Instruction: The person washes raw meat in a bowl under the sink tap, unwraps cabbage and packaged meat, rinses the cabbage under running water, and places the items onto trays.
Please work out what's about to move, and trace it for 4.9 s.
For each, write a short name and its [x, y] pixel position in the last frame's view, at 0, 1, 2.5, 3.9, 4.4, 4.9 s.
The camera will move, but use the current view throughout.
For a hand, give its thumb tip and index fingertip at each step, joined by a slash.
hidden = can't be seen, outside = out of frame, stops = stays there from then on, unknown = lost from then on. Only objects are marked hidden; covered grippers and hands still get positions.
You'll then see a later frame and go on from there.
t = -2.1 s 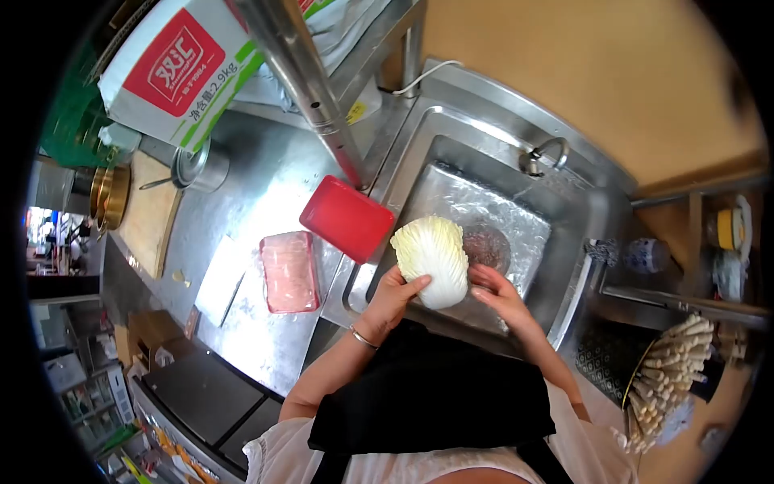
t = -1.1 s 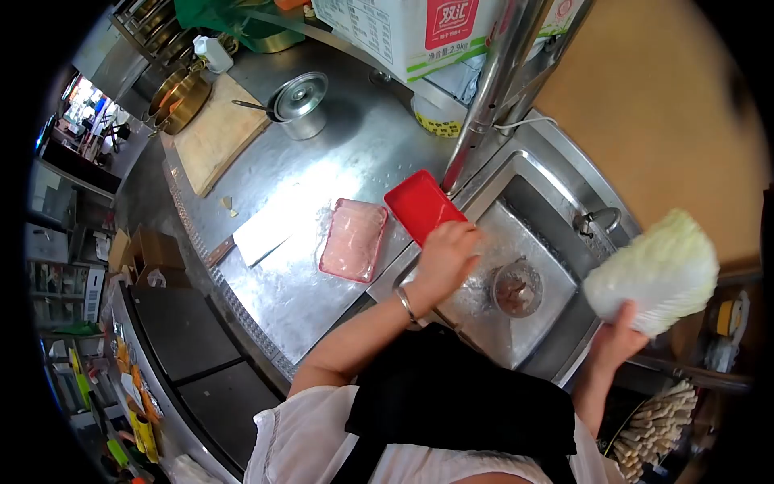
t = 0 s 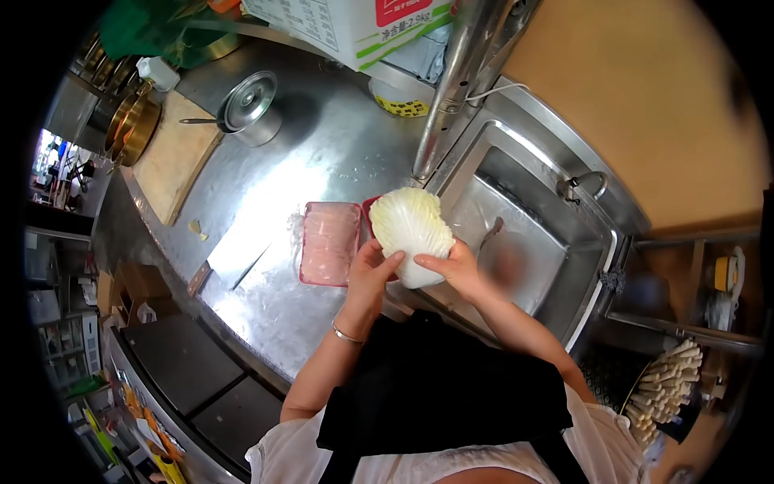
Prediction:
napa cabbage leaves: [411, 235] [388, 218] [407, 218] [400, 237] [408, 235] [408, 234]
left hand: [398, 253]/[388, 235] [341, 198]/[356, 187] [400, 218]/[402, 206] [393, 252]/[387, 248] [406, 253]/[395, 198] [412, 247]/[406, 207]
right hand: [418, 256]/[418, 232] [423, 247]/[427, 212] [429, 233]/[434, 215] [428, 248]/[424, 241] [424, 256]/[433, 233] [422, 251]/[420, 224]

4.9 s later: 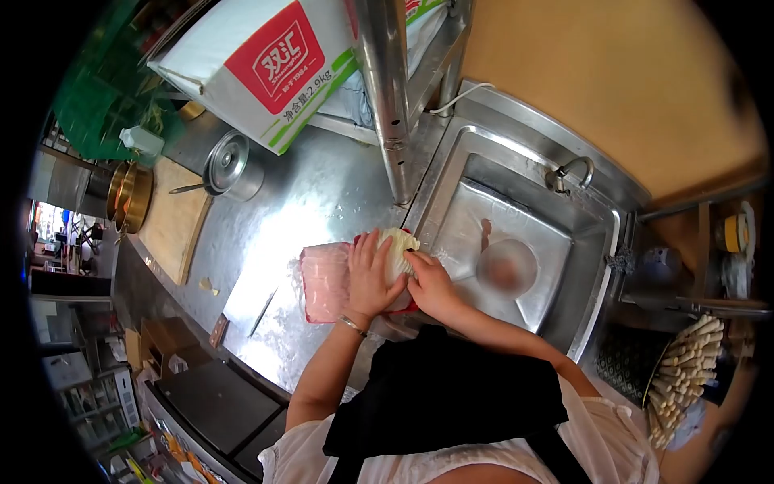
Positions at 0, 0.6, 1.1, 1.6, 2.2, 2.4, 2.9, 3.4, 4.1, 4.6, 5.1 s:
napa cabbage leaves: [397, 263] [393, 264] [393, 267] [393, 268] [395, 268] [396, 268] [396, 268] [395, 263] [377, 231] stops
red plastic tray: [392, 276] [392, 276] [392, 276] [392, 276] [392, 276] [392, 276] [392, 276] [393, 270] [375, 236] stops
crumpled scrap of plastic wrap: [293, 270] [293, 270] [293, 270] [293, 270] [293, 270] [293, 270] [293, 270] [293, 270] [286, 279] [244, 253] hidden
left hand: [403, 274]/[389, 238] [400, 274]/[386, 240] [400, 272]/[384, 240] [399, 273]/[384, 241] [401, 276]/[391, 248] [401, 273]/[391, 248] [403, 271]/[391, 242] [333, 296]/[323, 279] [291, 293]/[283, 281] [253, 265]/[241, 251] [313, 292]/[315, 296]
right hand: [414, 277]/[407, 251] [415, 266]/[408, 244] [410, 269]/[401, 239] [407, 272]/[395, 237] [410, 272]/[397, 244] [410, 272]/[397, 246] [410, 273]/[407, 240] [422, 291]/[422, 272] [415, 258]/[416, 240] [444, 303]/[439, 290] [389, 326]/[377, 307]

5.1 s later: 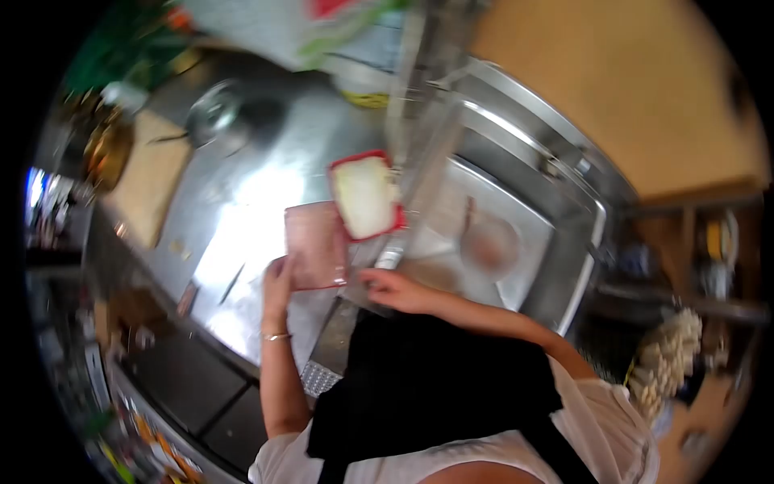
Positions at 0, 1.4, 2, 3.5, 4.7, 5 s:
left hand: [293, 257]/[294, 262] [415, 271]/[417, 262] stops
right hand: [373, 297]/[361, 276] [473, 195]/[470, 194] [475, 261]/[474, 240] [500, 257]/[503, 241] [486, 253]/[487, 236] [471, 255]/[475, 240]

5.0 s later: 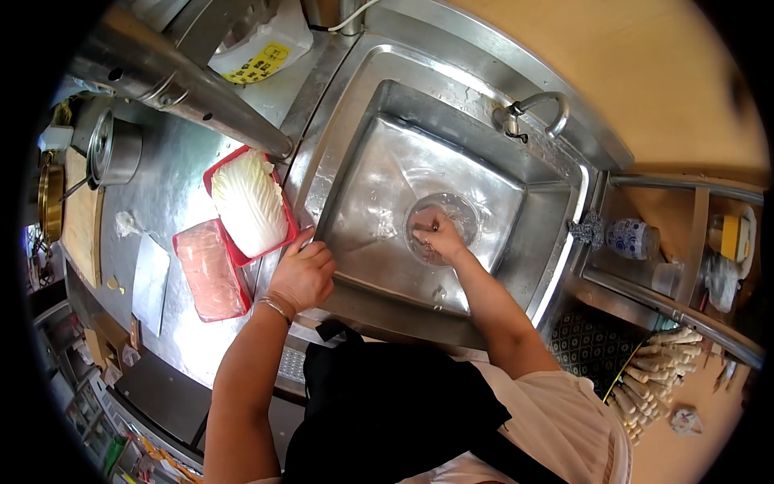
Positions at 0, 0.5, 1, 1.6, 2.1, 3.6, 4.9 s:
raw meat strips: [426, 227] [432, 219] [433, 222] [459, 231] [440, 246] [428, 219] [482, 324]
left hand: [329, 278]/[327, 272] [330, 278]/[328, 272] [329, 279]/[327, 272] [330, 279]/[328, 273] [329, 279]/[327, 273] [328, 281]/[329, 271] [420, 263]/[415, 256]
right hand: [417, 235]/[422, 216] [443, 200]/[440, 201] [423, 229]/[430, 211] [460, 240]/[458, 240] [435, 226]/[433, 229] [429, 198]/[420, 204] [481, 327]/[479, 324]

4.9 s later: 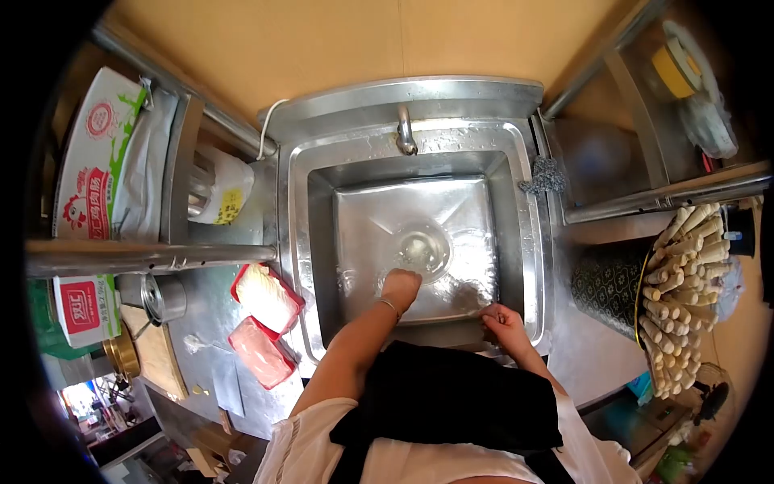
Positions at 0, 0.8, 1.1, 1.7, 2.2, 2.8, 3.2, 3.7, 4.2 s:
clear plastic bowl: [418, 253] [391, 283] [390, 293] [376, 304] [356, 330] [247, 427] [251, 433] stops
raw meat strips: [481, 315] [489, 313] [470, 302] [388, 306] [368, 318] [253, 419] [257, 425] stops
left hand: [417, 287]/[412, 284] [396, 310]/[398, 309] [398, 337]/[405, 331] [399, 348]/[402, 344] [375, 379]/[378, 369] [269, 439]/[261, 433] [262, 378]/[264, 378] [268, 362]/[247, 367] [240, 348]/[258, 350]
right hand: [482, 318]/[480, 316] [488, 306]/[485, 306] [481, 289]/[468, 293] [391, 320]/[385, 310] [453, 266]/[449, 261] [455, 323]/[458, 321] [459, 319]/[462, 318] [460, 321]/[462, 320] [310, 353]/[303, 338]

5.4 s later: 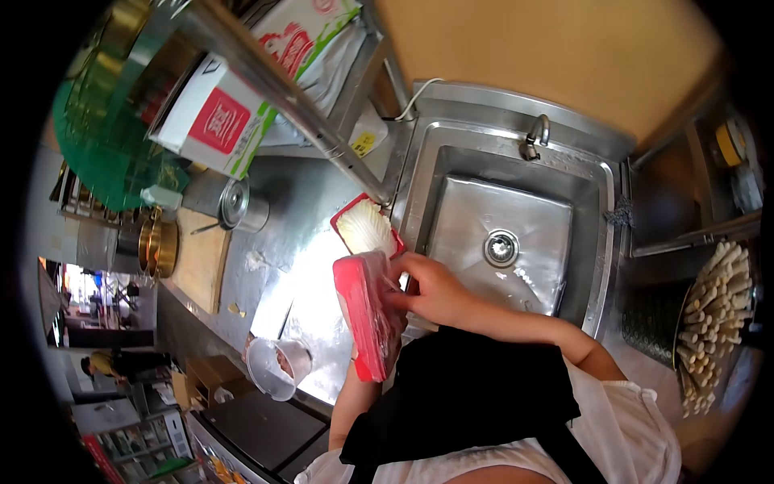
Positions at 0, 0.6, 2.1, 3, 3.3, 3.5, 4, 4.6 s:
plastic-wrapped tray of sliced meat: [366, 315] [377, 301] [476, 224] [506, 259] [505, 268] [501, 275] [498, 286] [484, 261]
left hand: [366, 286]/[379, 278] [374, 283]/[410, 273] [434, 272]/[434, 271] [406, 266]/[425, 253] [403, 230]/[450, 250] [433, 242]/[440, 264] [434, 268]/[439, 275] [450, 276]/[453, 282]
right hand: [392, 293]/[389, 272] [467, 234]/[472, 236] [511, 214]/[480, 211] [508, 221]/[482, 221] [520, 221]/[492, 227] [528, 237]/[502, 236] [519, 263]/[500, 259] [501, 235]/[494, 245]

